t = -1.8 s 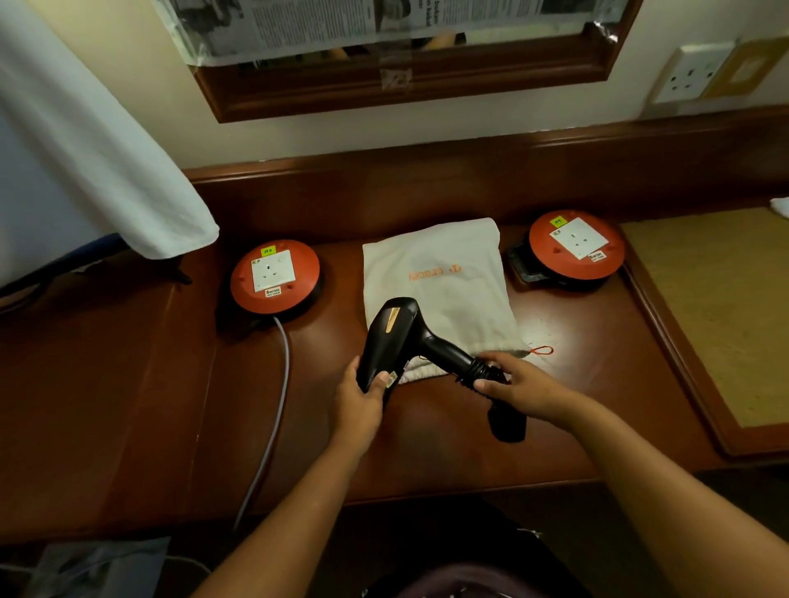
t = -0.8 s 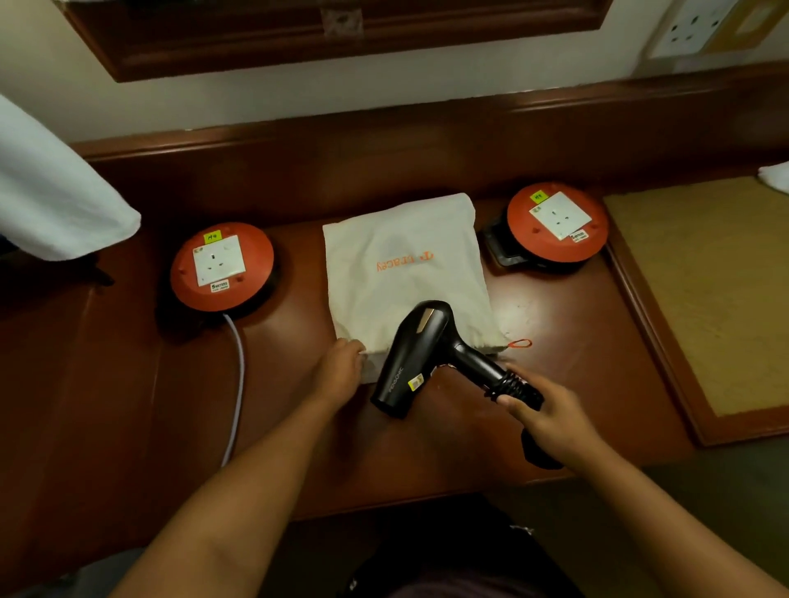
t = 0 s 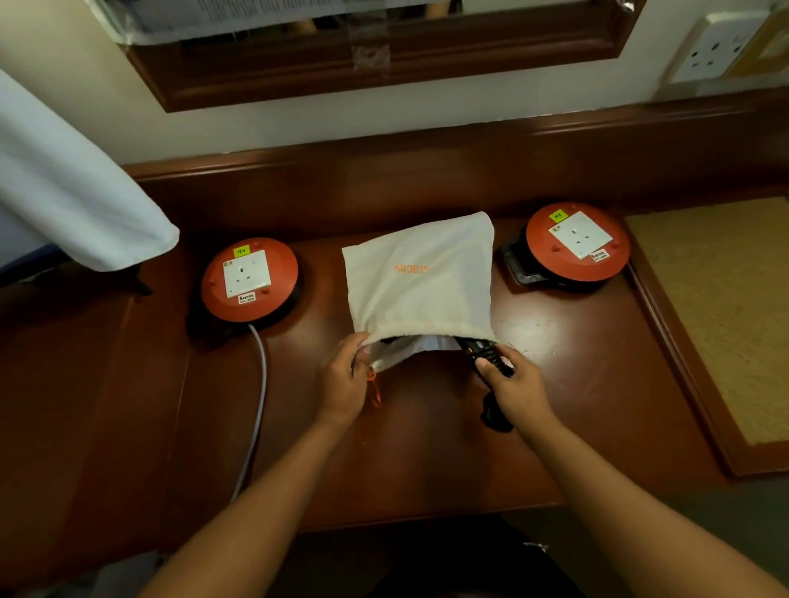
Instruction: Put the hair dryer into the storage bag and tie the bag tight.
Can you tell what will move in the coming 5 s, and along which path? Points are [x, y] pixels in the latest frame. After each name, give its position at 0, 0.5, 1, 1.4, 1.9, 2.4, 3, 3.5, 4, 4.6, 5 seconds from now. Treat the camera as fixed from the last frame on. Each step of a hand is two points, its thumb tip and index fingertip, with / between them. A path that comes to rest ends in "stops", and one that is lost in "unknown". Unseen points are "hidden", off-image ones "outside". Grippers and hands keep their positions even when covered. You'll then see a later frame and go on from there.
black hair dryer: [475, 349] [435, 342] [418, 350] [417, 340] [417, 340] [421, 339] [394, 363] hidden hidden hidden hidden
white drawstring bag with orange cords: [422, 286] [414, 293] [412, 288] [412, 285] [410, 286] [408, 288] [406, 291] [409, 291] [415, 296] [415, 306] [413, 307]
left hand: [366, 348]/[368, 334] [376, 394]/[376, 376] [407, 404]/[400, 365] [412, 427]/[408, 386] [394, 391]/[382, 377] [357, 388]/[364, 387] [353, 394]/[362, 390] [416, 382]/[364, 341] [390, 370]/[361, 341] [340, 403]/[347, 396] [307, 413]/[314, 416]
right hand: [478, 358]/[486, 341] [432, 337]/[467, 328] [423, 335]/[436, 326] [409, 347]/[431, 323] [413, 342]/[434, 321] [424, 349]/[426, 339] [485, 360]/[468, 352] [456, 347]/[461, 357] [493, 376]/[498, 377] [534, 368]/[529, 378] [576, 354]/[578, 355]

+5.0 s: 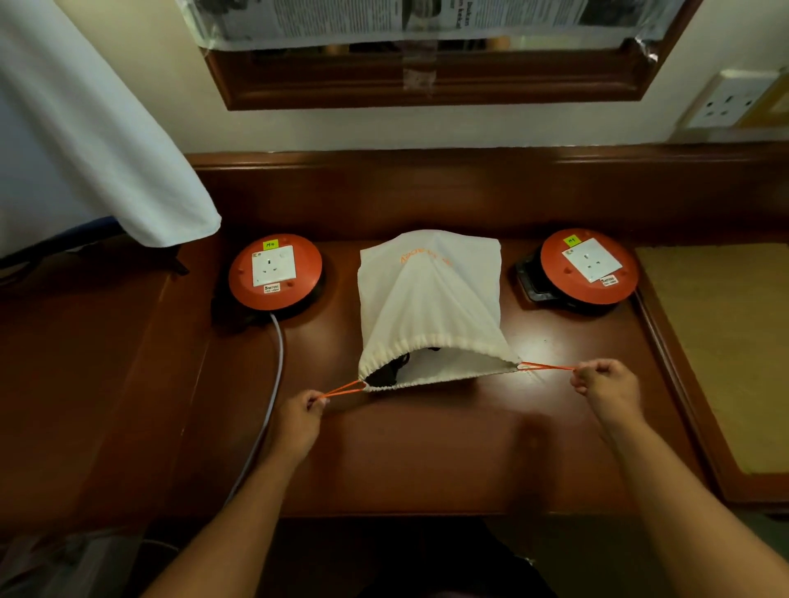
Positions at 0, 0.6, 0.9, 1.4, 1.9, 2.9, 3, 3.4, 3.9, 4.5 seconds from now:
white drawstring bag with orange cords: [432, 309] [429, 314] [430, 314] [429, 311] [430, 319] [431, 317] [433, 319] [435, 328] stops
left hand: [321, 401]/[327, 405] [323, 412]/[322, 390] [375, 399]/[365, 388] [346, 393]/[352, 397] [321, 406]/[319, 393] [356, 391]/[354, 403] [347, 394]/[344, 407] [332, 418]/[330, 424] [379, 415]/[376, 421] [347, 410]/[346, 418]
right hand: [582, 368]/[584, 368] [520, 391]/[523, 369] [502, 384]/[495, 374] [537, 381]/[523, 380] [521, 399]/[531, 372] [523, 373]/[520, 385] [534, 386]/[532, 396] [549, 413]/[540, 410] [469, 399]/[469, 408] [511, 393]/[506, 401]

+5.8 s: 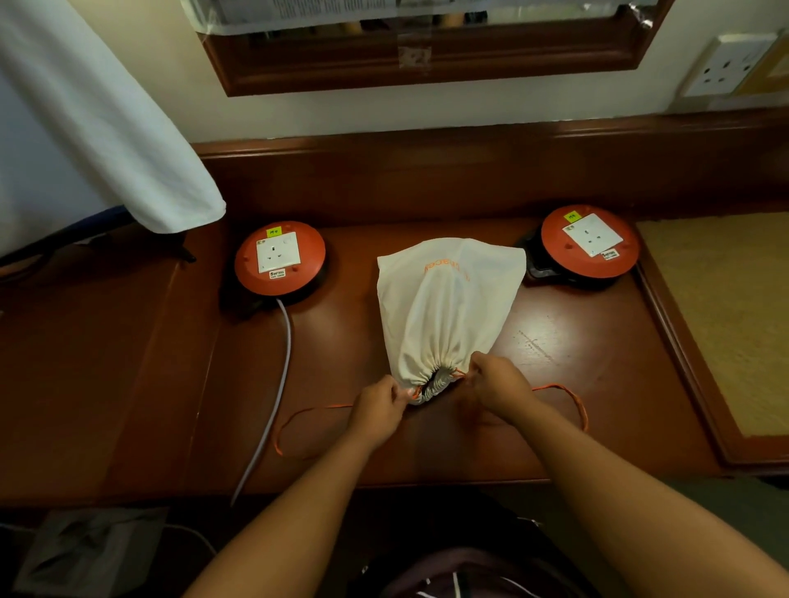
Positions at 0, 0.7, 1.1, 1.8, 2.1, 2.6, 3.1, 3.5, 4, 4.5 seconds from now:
left hand: [407, 389]/[398, 399] [390, 399]/[392, 395] [404, 393]/[400, 408] [399, 398]/[391, 378] [428, 401]/[418, 395] [387, 386]/[388, 388] [345, 384]/[345, 382] [344, 396]/[343, 393] [405, 415]/[390, 374] [403, 392]/[426, 414]
right hand: [481, 374]/[480, 382] [485, 371]/[484, 380] [482, 372]/[481, 381] [491, 385]/[490, 377] [492, 394]/[494, 400] [513, 368]/[517, 375] [552, 357]/[555, 365] [550, 371]/[548, 376] [479, 372]/[456, 398] [495, 350]/[494, 348]

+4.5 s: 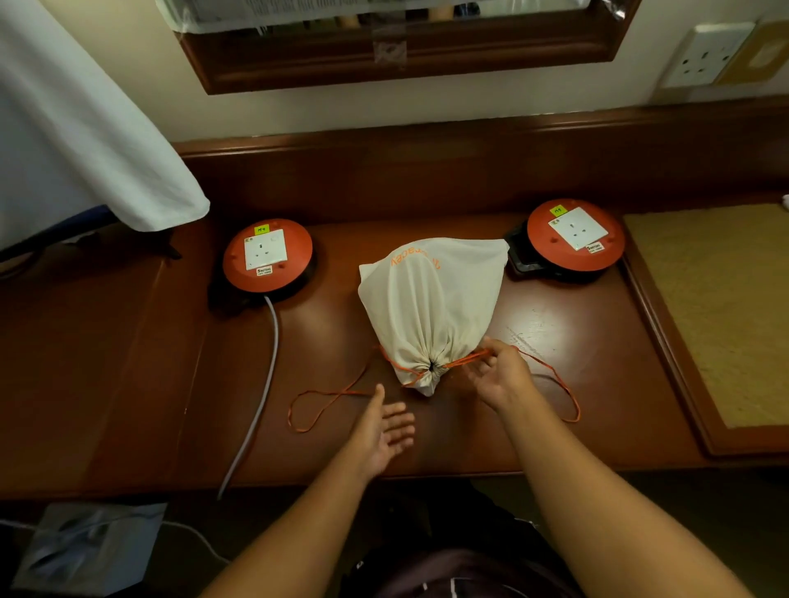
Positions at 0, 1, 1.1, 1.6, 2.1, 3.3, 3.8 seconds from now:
white drawstring bag with orange cords: [432, 306] [430, 299] [432, 298] [433, 297] [432, 303] [417, 256] [416, 256]
left hand: [385, 386]/[409, 408] [394, 265]/[406, 266] [396, 246]/[412, 246] [402, 185]/[397, 207] [378, 268]/[364, 278] [376, 218]/[361, 222] [378, 211]/[366, 213]
right hand: [476, 342]/[475, 341] [475, 257]/[465, 265] [467, 236]/[457, 240] [440, 196]/[438, 202] [482, 252]/[508, 260] [450, 199]/[479, 202] [457, 197]/[476, 203]

